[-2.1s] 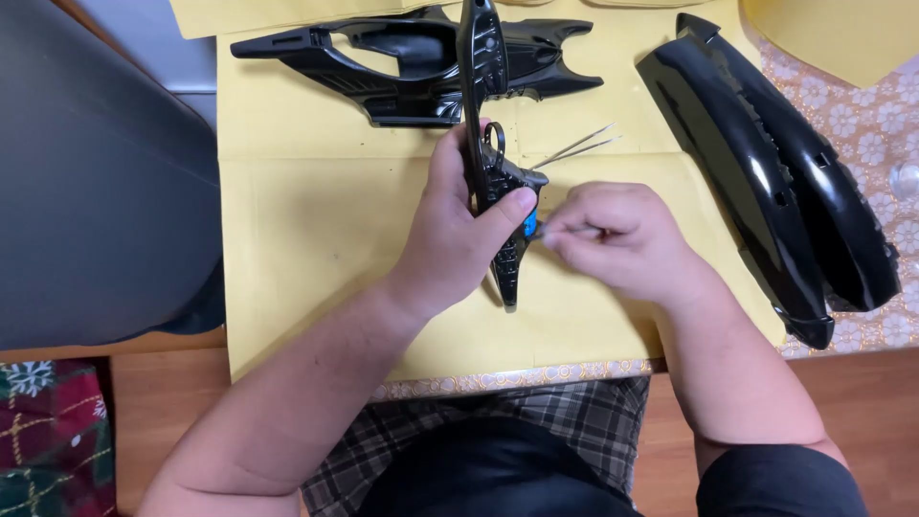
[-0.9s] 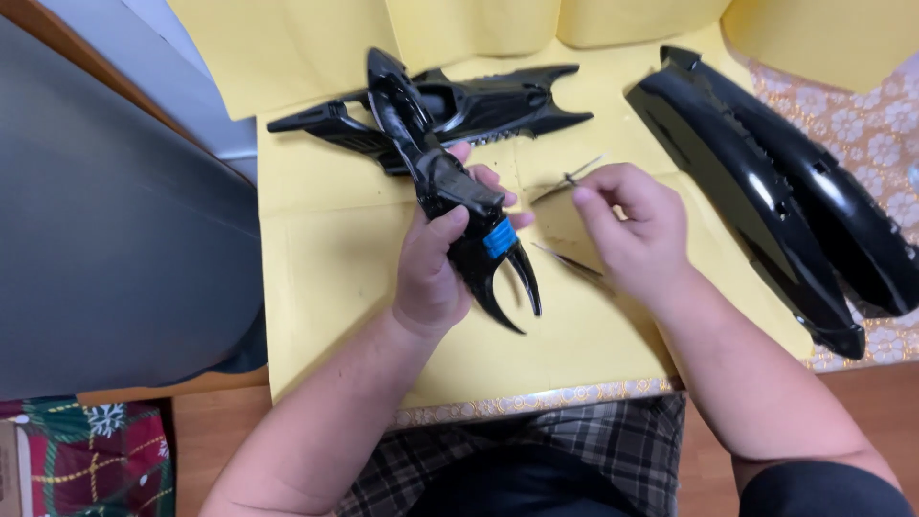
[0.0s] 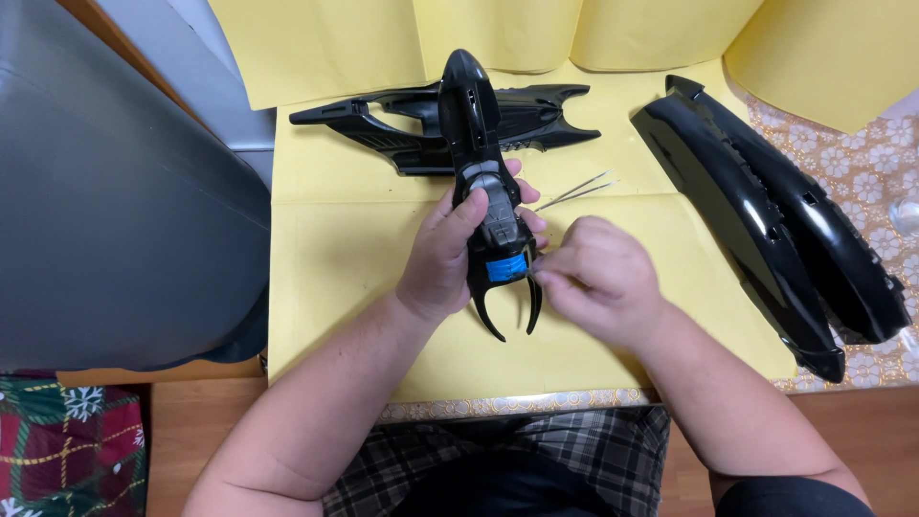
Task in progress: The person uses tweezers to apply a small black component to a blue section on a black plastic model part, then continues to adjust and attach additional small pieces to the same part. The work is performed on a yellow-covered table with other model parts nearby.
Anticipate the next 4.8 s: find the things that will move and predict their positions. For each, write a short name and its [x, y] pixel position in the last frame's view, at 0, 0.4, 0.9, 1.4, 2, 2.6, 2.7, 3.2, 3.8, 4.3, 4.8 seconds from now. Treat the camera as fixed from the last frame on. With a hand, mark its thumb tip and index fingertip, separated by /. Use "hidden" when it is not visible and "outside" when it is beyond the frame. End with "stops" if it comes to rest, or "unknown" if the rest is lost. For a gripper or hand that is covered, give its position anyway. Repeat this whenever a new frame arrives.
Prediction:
black pronged model part with blue section: [487, 190] [481, 192] [478, 195] [482, 195] [484, 194] [486, 196] [487, 191] [467, 187] stops
black tweezers with metal tips: [573, 194] [573, 194] [573, 194] [573, 194] [573, 194] [593, 172] [642, 164] [588, 227] [586, 233] stops
thin black swab stick: [536, 263] [560, 256] [556, 267] [547, 265] [580, 226] [586, 276] [586, 276] hidden hidden hidden hidden
left hand: [481, 194]/[516, 166] [484, 192]/[511, 168] [483, 189]/[500, 172] [487, 191]/[500, 176] [492, 192]/[505, 179] [505, 198]/[514, 180] [513, 203]/[518, 178] [493, 197]/[496, 171] stops
right hand: [538, 274]/[534, 270] [554, 257]/[552, 254] [547, 267]/[544, 267] [532, 265]/[532, 262] [571, 227]/[572, 229] [595, 179]/[594, 172] [648, 161]/[643, 164] [591, 226]/[586, 224] [588, 234]/[583, 232] stops

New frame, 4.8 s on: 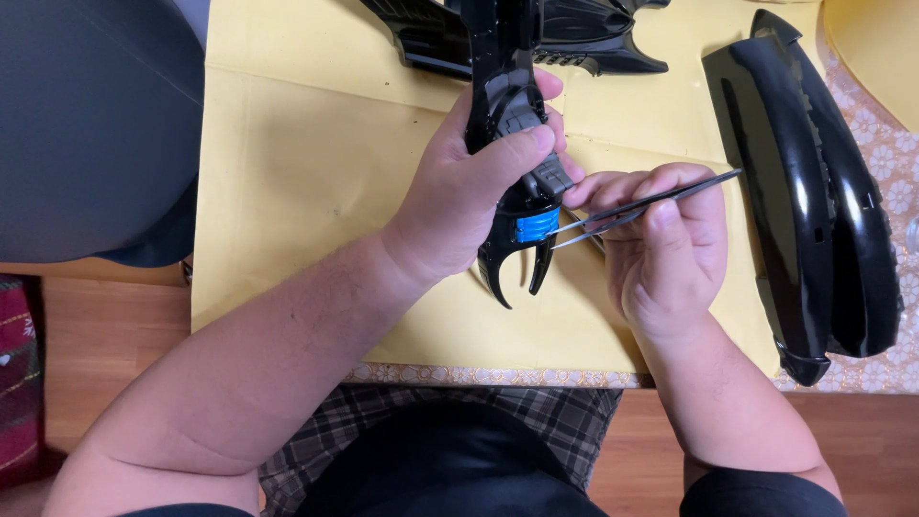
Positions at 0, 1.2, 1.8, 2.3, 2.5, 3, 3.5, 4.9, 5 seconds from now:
black pronged model part with blue section: [508, 112] [503, 108] [501, 105] [498, 104] [499, 103] [449, 90] stops
black tweezers with metal tips: [649, 203] [654, 201] [648, 207] [648, 207] [651, 201] [635, 250] [620, 260] stops
left hand: [546, 135]/[552, 93] [535, 121]/[540, 89] [531, 120]/[538, 91] [530, 116]/[535, 88] [530, 116]/[536, 87] [494, 111]/[488, 61] [494, 114]/[482, 54] [499, 123]/[483, 54] [501, 121]/[481, 53]
right hand: [660, 206]/[644, 199] [667, 207]/[656, 197] [659, 211]/[648, 201] [661, 213]/[649, 199] [666, 205]/[652, 195] [645, 264]/[633, 238] [629, 271]/[618, 248] [619, 269]/[613, 248] [619, 269]/[613, 248]

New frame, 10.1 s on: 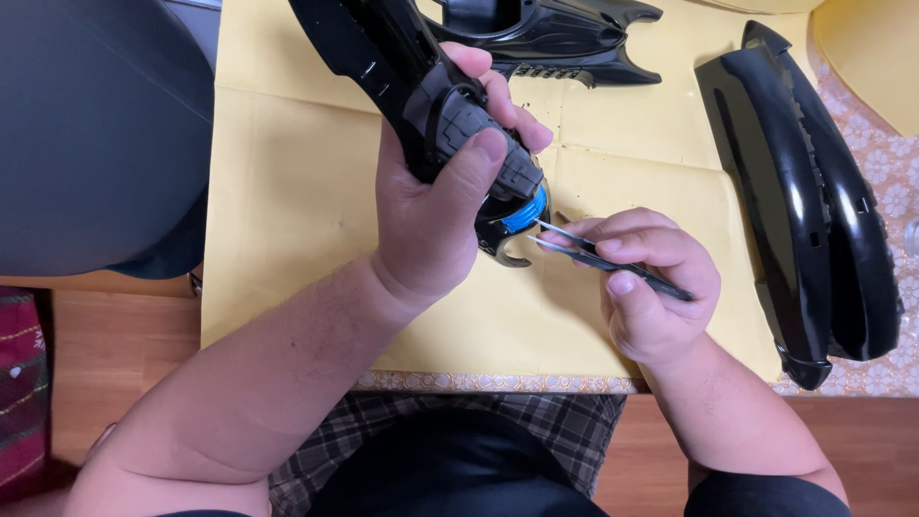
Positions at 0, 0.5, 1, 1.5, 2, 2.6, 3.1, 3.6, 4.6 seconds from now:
black pronged model part with blue section: [447, 111] [446, 110] [449, 108] [448, 109] [448, 107] [459, 109] [458, 106] [516, 141] [517, 144]
black tweezers with metal tips: [613, 264] [618, 256] [610, 267] [610, 265] [622, 260] [615, 269] [614, 268] [637, 253] [630, 252]
left hand: [497, 135]/[479, 75] [496, 132]/[478, 71] [497, 130]/[478, 72] [498, 131]/[481, 72] [495, 128]/[482, 69] [501, 130]/[498, 77] [498, 130]/[500, 76] [534, 131]/[562, 128] [536, 138]/[565, 133]
right hand: [616, 273]/[609, 253] [621, 264]/[614, 245] [608, 276]/[603, 255] [611, 273]/[605, 255] [620, 266]/[618, 248] [619, 284]/[610, 259] [617, 284]/[610, 258] [640, 266]/[637, 243] [633, 264]/[628, 244]

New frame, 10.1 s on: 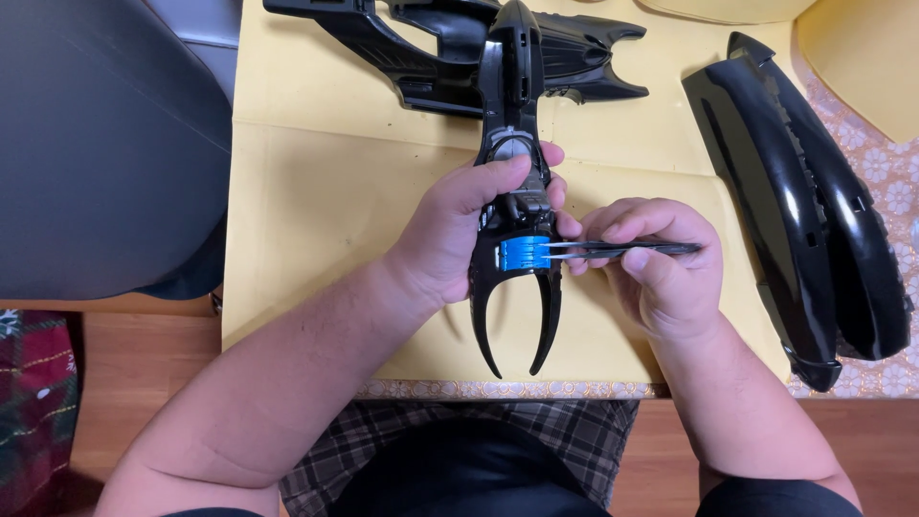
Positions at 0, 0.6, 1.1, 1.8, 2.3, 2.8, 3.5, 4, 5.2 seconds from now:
black pronged model part with blue section: [511, 159] [516, 161] [509, 159] [502, 155] [499, 154] [495, 151] [486, 152] [458, 115] [478, 146]
black tweezers with metal tips: [622, 250] [621, 247] [622, 247] [620, 247] [621, 246] [619, 246] [618, 165] [661, 168] [683, 182]
thin black swab stick: hidden hidden hidden hidden hidden hidden hidden [619, 258] [599, 214]
left hand: [530, 162]/[557, 159] [532, 166]/[560, 165] [530, 158]/[549, 155] [524, 156]/[541, 149] [521, 155]/[540, 148] [519, 152]/[535, 147] [516, 161]/[513, 129] [485, 118]/[488, 80] [510, 144]/[503, 116]
right hand: [626, 255]/[615, 240] [627, 251]/[612, 238] [625, 251]/[613, 239] [624, 248]/[613, 237] [628, 248]/[613, 234] [621, 249]/[610, 235] [562, 197]/[597, 176] [636, 197]/[646, 185] [584, 214]/[585, 211]

